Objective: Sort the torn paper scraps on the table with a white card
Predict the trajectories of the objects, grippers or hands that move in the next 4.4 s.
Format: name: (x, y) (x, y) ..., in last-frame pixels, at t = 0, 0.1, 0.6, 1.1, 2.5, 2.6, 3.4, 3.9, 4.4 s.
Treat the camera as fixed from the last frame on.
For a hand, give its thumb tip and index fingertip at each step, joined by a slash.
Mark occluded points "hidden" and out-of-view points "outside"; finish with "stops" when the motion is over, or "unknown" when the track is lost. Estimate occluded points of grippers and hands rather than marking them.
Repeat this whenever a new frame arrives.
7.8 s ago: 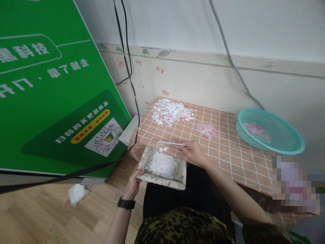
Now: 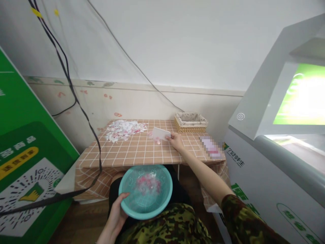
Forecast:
white card: (161, 134) (161, 131) (159, 128) (159, 130) (160, 141) (162, 139) (169, 147) (161, 147) (155, 152)
small bunch of pink paper scraps: (156, 139) (156, 139) (156, 139) (156, 139) (151, 145) (152, 144) (149, 143) (146, 142) (143, 142)
left hand: (130, 193)/(132, 187) (131, 193)/(132, 188) (127, 196)/(128, 194) (125, 196)/(127, 193) (124, 195)/(125, 192) (124, 195)/(126, 192) (123, 196)/(125, 193) (125, 197)/(128, 193) (124, 194)/(127, 191)
right hand: (168, 136)/(166, 135) (166, 133)/(165, 133) (163, 131)/(162, 132) (163, 135)/(163, 136) (166, 143)/(168, 146) (168, 142)/(169, 145) (173, 150)/(174, 153) (165, 149)/(168, 144) (160, 153)/(162, 148)

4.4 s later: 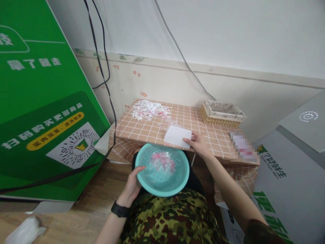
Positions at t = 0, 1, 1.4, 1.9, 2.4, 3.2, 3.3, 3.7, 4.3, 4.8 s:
white card: (178, 137) (182, 131) (179, 131) (178, 134) (175, 139) (170, 133) (168, 135) (178, 125) (176, 130) (176, 132)
teal plastic colander: (162, 169) (162, 168) (163, 168) (163, 167) (162, 165) (156, 163) (156, 164) (156, 164) (161, 169) (161, 169)
small bunch of pink paper scraps: (168, 125) (167, 125) (167, 124) (170, 124) (174, 123) (174, 123) (174, 123) (165, 124) stops
left hand: (145, 166)/(148, 165) (147, 170)/(149, 169) (148, 170)/(150, 167) (149, 168)/(150, 164) (146, 166)/(149, 162) (138, 162)/(141, 159) (138, 163)/(141, 159) (139, 164)/(141, 160) (144, 170)/(145, 168) (145, 171)/(147, 167)
right hand: (184, 139)/(185, 134) (187, 133)/(188, 129) (184, 132)/(185, 128) (184, 137)/(184, 126) (182, 142)/(180, 129) (175, 136)/(176, 125) (174, 139)/(173, 128) (183, 128)/(186, 118) (182, 132)/(184, 122) (183, 133)/(183, 123)

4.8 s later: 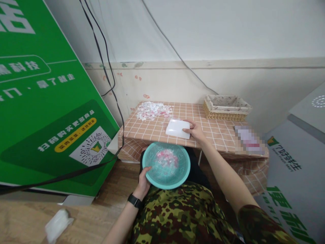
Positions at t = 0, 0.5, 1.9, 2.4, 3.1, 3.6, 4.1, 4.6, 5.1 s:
white card: (178, 129) (183, 123) (177, 129) (174, 127) (174, 127) (191, 124) (189, 124) (183, 124) (178, 125)
teal plastic colander: (166, 165) (166, 164) (162, 160) (162, 160) (162, 159) (170, 166) stops
small bunch of pink paper scraps: (166, 125) (168, 123) hidden hidden hidden (174, 122) (173, 121) (169, 121) (166, 123)
left hand: (151, 167)/(153, 163) (151, 166)/(153, 163) (146, 159)/(149, 156) (145, 159)/(148, 156) (146, 159)/(148, 156) (155, 165)/(156, 165) stops
right hand: (184, 129)/(184, 120) (187, 126)/(190, 118) (182, 131)/(182, 122) (179, 129)/(180, 119) (182, 130)/(182, 120) (195, 125)/(198, 118) (194, 126)/(196, 117) (188, 126)/(190, 117) (183, 126)/(185, 119)

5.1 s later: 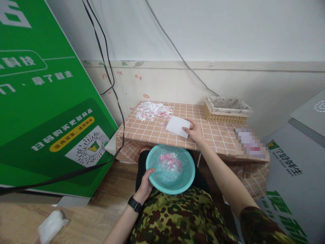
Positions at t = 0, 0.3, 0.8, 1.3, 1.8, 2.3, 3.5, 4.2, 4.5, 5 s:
white card: (178, 126) (175, 125) (168, 124) (180, 128) (169, 130) (173, 122) (167, 124) (167, 128) (163, 127) (160, 126)
teal plastic colander: (170, 169) (170, 169) (163, 164) (164, 165) (163, 161) (163, 162) (159, 163) stops
left hand: (154, 168)/(156, 167) (154, 168)/(156, 167) (148, 164)/(150, 163) (148, 164)/(151, 162) (146, 160)/(149, 157) (146, 161)/(150, 158) (142, 162)/(146, 159) stops
right hand: (183, 128)/(185, 120) (180, 126)/(182, 118) (173, 125)/(173, 117) (184, 129)/(186, 120) (174, 131)/(175, 123) (177, 125)/(181, 117) (171, 126)/(173, 117) (171, 131)/(173, 122) (166, 131)/(169, 122) (164, 130)/(166, 120)

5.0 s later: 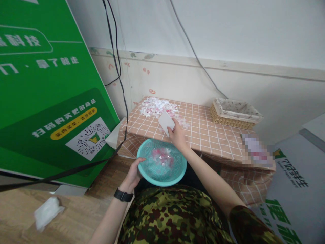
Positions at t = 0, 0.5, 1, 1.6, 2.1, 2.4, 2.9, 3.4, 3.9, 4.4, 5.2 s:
white card: (167, 123) (166, 123) (172, 130) (172, 130) (168, 128) (167, 130) (171, 123) (168, 123) (163, 124) (162, 138) (179, 122)
left hand: (146, 159)/(148, 157) (142, 158)/(145, 155) (141, 157)/(144, 156) (140, 157)/(143, 155) (140, 157)/(143, 154) (140, 156)/(143, 153) (140, 156)/(143, 153) (140, 157)/(143, 154) (139, 157)/(142, 154) (141, 156)/(144, 155) (143, 158)/(146, 155)
right hand: (170, 128)/(173, 118) (173, 129)/(173, 122) (179, 135)/(179, 132) (177, 133)/(178, 133) (175, 131)/(177, 133) (174, 132)/(177, 136) (176, 126)/(177, 129) (174, 125)/(176, 128) (170, 126)/(174, 130) (171, 139)/(169, 139) (184, 125)/(186, 129)

